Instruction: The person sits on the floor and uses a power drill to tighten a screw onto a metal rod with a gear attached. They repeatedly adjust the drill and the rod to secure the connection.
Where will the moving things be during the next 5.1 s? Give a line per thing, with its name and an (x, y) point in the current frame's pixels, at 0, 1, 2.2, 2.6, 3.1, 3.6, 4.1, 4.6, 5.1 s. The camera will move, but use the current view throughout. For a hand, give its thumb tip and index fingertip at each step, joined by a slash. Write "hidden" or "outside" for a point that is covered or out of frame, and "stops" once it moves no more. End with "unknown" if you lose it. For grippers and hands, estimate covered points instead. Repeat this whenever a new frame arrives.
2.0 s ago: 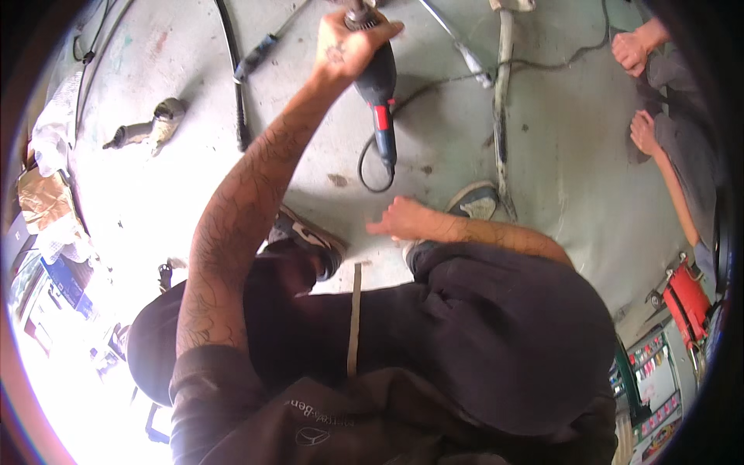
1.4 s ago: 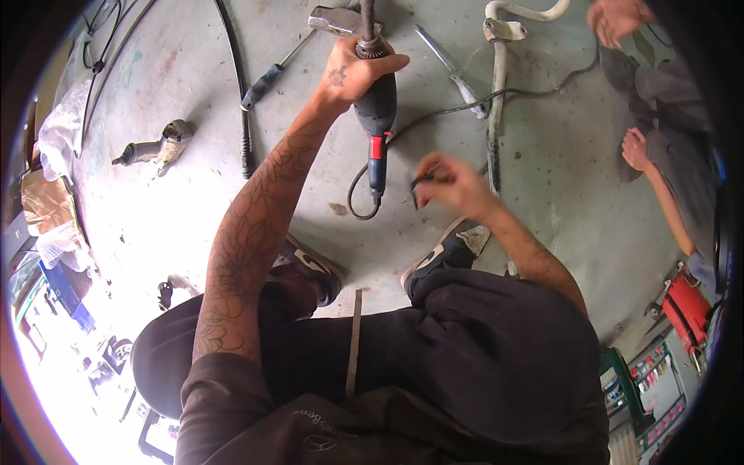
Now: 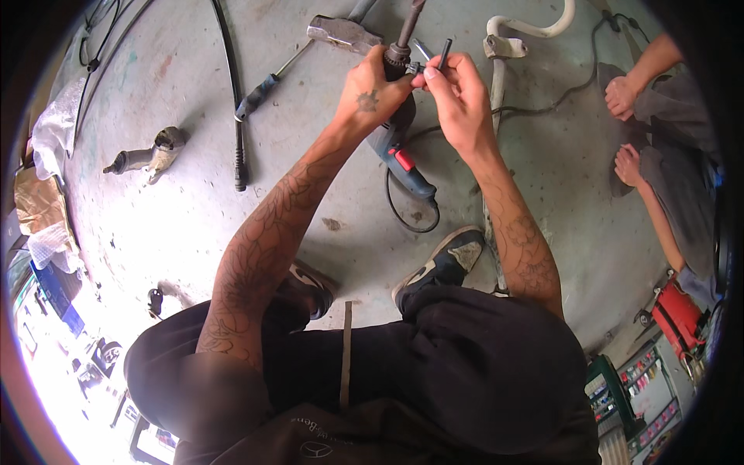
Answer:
corded power drill with long bit: (398, 116) (403, 123) (415, 164) (424, 172) (434, 192) (450, 211) (514, 233) (515, 278) (514, 267)
metal chuck key: (435, 64) (444, 66) (451, 86) (456, 99) (451, 128) (485, 145) (538, 228) (542, 246) (544, 266)
left hand: (416, 76)/(392, 68) (429, 84)/(398, 65) (432, 119)/(401, 98) (445, 128)/(421, 108) (459, 142)/(453, 135) (474, 157)/(468, 143) (524, 246)/(524, 225) (525, 296)/(515, 285) (534, 289)/(533, 277)
right hand: (428, 69)/(429, 66) (436, 69)/(439, 70) (439, 86)/(446, 83) (457, 108)/(461, 101) (448, 127)/(462, 128) (504, 136)/(492, 128) (553, 218)/(543, 215) (545, 269)/(543, 271) (548, 272)/(548, 254)

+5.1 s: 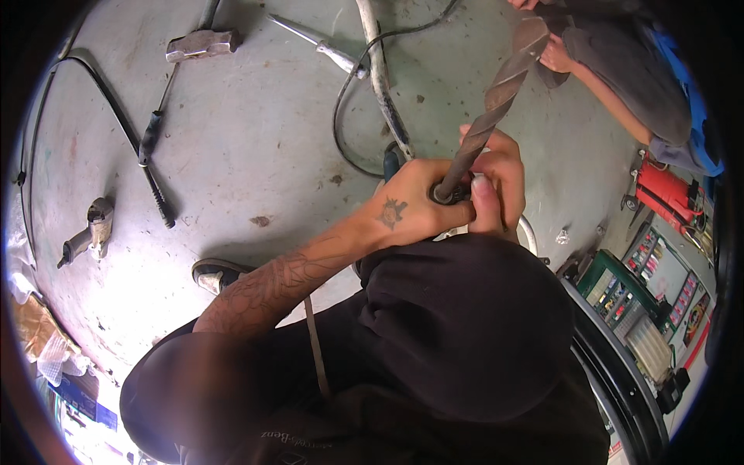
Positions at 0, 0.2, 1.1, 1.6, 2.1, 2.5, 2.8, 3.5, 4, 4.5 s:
corded power drill with long bit: (439, 194) (422, 171) (462, 172) (457, 199) (455, 205) (472, 211) (471, 211) (459, 184) (347, 182) (333, 169)
metal chuck key: (470, 180) (470, 173) hidden hidden hidden (480, 186) (480, 190) (473, 144) (391, 132) (356, 101)
left hand: (471, 210)/(468, 197) (457, 173)/(453, 183) (484, 173)/(484, 167) (485, 212)/(469, 198) (465, 219)/(450, 210) (469, 229)/(453, 219) (472, 228)/(450, 221) (468, 200)/(455, 190) (376, 156)/(372, 151) (341, 131)/(346, 131)
right hand: (476, 185)/(469, 165) (475, 206)/(467, 160) (502, 139)/(504, 129) (494, 144)/(488, 168) (498, 138)/(465, 133) (469, 146)/(439, 149) (465, 162)/(448, 175) (452, 140)/(442, 145) (400, 91)/(384, 80) (331, 140)/(333, 72)

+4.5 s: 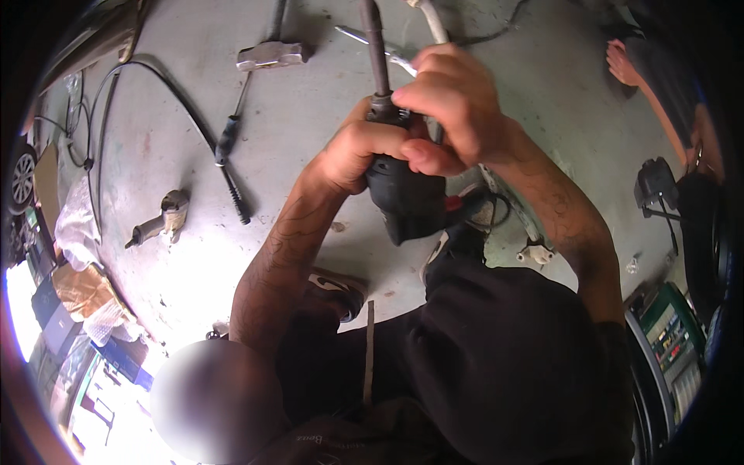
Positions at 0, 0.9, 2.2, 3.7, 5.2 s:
corded power drill with long bit: (405, 186) (417, 172) (476, 163) (425, 184) (407, 172)
metal chuck key: (425, 120) (450, 163) (507, 135) (430, 109) (500, 174)
left hand: (413, 149)/(418, 148) (461, 214)/(463, 182) (516, 180)/(486, 150) (452, 140)/(440, 128) (475, 205)/(482, 178)
right hand: (402, 159)/(401, 91) (521, 321)/(486, 180) (512, 114)/(498, 106) (414, 27)/(445, 69) (475, 152)/(480, 170)

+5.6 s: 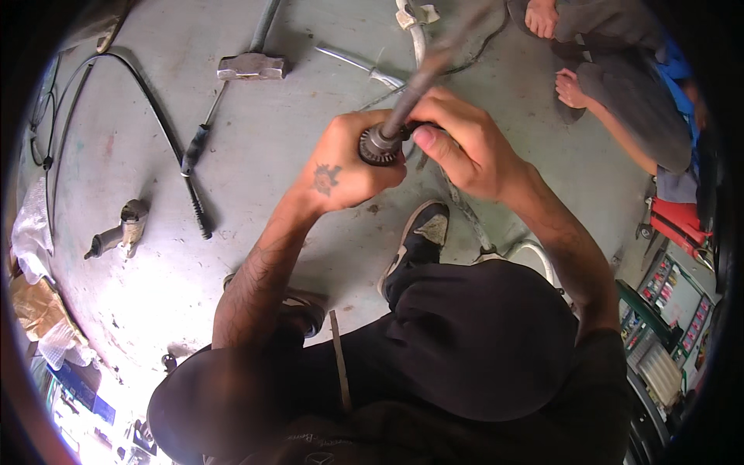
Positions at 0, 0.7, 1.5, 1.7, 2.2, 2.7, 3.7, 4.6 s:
corded power drill with long bit: (378, 148) (376, 152) (424, 187) (393, 158) (376, 183) (395, 144) (372, 159) (366, 177)
metal chuck key: (416, 128) (408, 137) (436, 152) (413, 126) (431, 130) (462, 125) (387, 110) (412, 83)
left hand: (398, 171)/(395, 156) (394, 177)/(393, 161) (433, 196)/(423, 175) (408, 162)/(391, 151) (395, 165)/(387, 158) (407, 161)/(401, 147) (394, 182)/(395, 165) (382, 157)/(385, 149)
right hand: (417, 129)/(409, 123) (407, 106)/(421, 160) (433, 142)/(433, 148) (432, 118)/(411, 118) (403, 91)/(388, 64) (432, 108)/(426, 116) (412, 157)/(389, 102) (407, 60)/(414, 73)

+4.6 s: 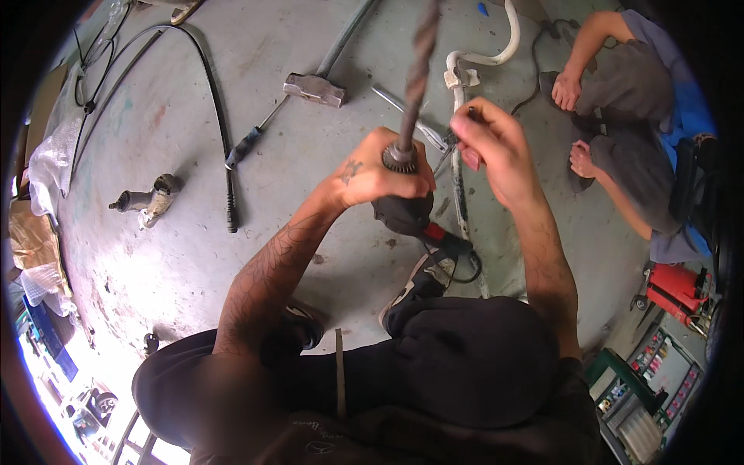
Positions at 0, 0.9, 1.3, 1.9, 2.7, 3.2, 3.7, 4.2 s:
corded power drill with long bit: (403, 203) (412, 187) (418, 185) (412, 194) (424, 187) (417, 202) (451, 170) (479, 224)
metal chuck key: (455, 136) (432, 128) (438, 131) (441, 137) (461, 121) (457, 142) (480, 161) hidden
left hand: (420, 189)/(422, 185) (433, 158)/(428, 147) (441, 153)/(430, 142) (437, 161)/(433, 152) (446, 150)/(434, 137) (445, 168)/(441, 142) (467, 180)/(461, 155) (479, 239)/(472, 222)
right hand: (455, 118)/(457, 128) (438, 137)/(442, 126) (434, 137)/(444, 127) (448, 165)/(451, 132) (462, 108)/(456, 136) (458, 105)/(447, 140) (478, 122)/(476, 162) (506, 186)/(491, 210)

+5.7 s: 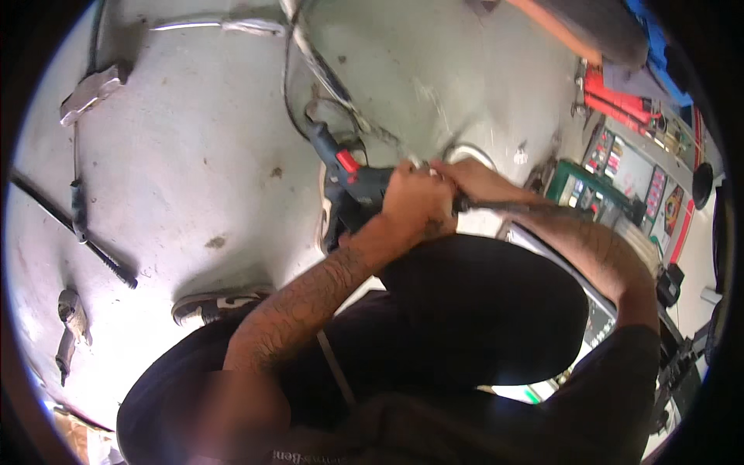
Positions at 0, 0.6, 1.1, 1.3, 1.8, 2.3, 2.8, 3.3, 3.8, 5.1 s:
corded power drill with long bit: (374, 188) (346, 172) (313, 250) (342, 247) (324, 207) (290, 83) (287, 48) (208, 179) (237, 220) (301, 246)
metal chuck key: hidden (447, 75) (469, 242) (469, 141) (452, 91) (394, 72) (378, 82) (350, 22) (428, 19) (348, 167)
left hand: (444, 208)/(438, 198) (399, 143)/(389, 133) (366, 206)/(364, 182) (396, 228)/(396, 206) (366, 116)/(347, 118) (385, 82)/(323, 75) (340, 52)/(296, 57) (310, 54)/(261, 48) (287, 169)/(249, 153) (346, 241)/(344, 209)
right hand: (431, 166)/(442, 192) (434, 105)/(424, 60) (416, 366)/(406, 129) (518, 60)/(461, 87) (446, 118)/(452, 64) (416, 84)/(420, 65) (392, 59)/(377, 47) (319, 45)/(328, 33) (390, 35)/outside (364, 140)/(342, 143)

